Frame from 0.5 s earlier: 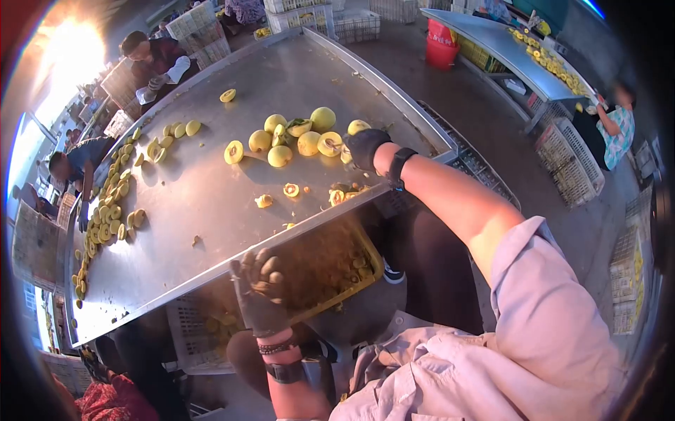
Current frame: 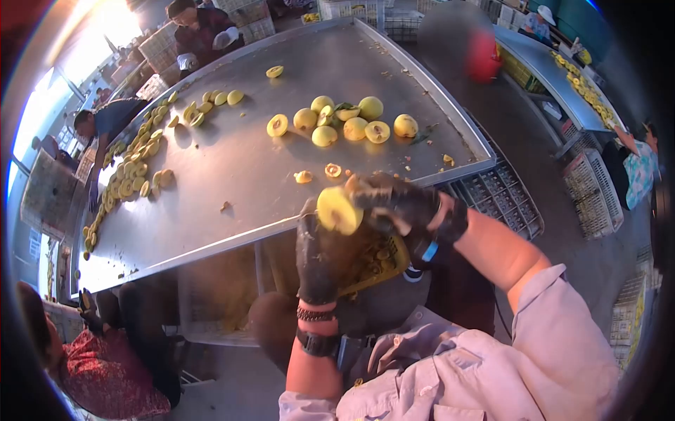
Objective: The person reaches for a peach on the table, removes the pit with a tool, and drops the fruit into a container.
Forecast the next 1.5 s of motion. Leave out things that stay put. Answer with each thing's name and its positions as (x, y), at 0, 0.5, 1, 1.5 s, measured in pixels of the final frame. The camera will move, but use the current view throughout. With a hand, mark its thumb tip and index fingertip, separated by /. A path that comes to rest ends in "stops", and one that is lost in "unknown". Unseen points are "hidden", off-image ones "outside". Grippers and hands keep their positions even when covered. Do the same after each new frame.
yellow peach half: (339, 210) (323, 226) (326, 235) (332, 233)
small metal pitting tool: (352, 187) (341, 231) (343, 238) (345, 243)
left hand: (311, 222)/(327, 208) (328, 232)/(308, 210) (335, 236)/(307, 218) (316, 229)/(314, 222)
right hand: (357, 200)/(349, 201) (351, 242)/(349, 222) (352, 254)/(347, 234) (359, 262)/(351, 244)

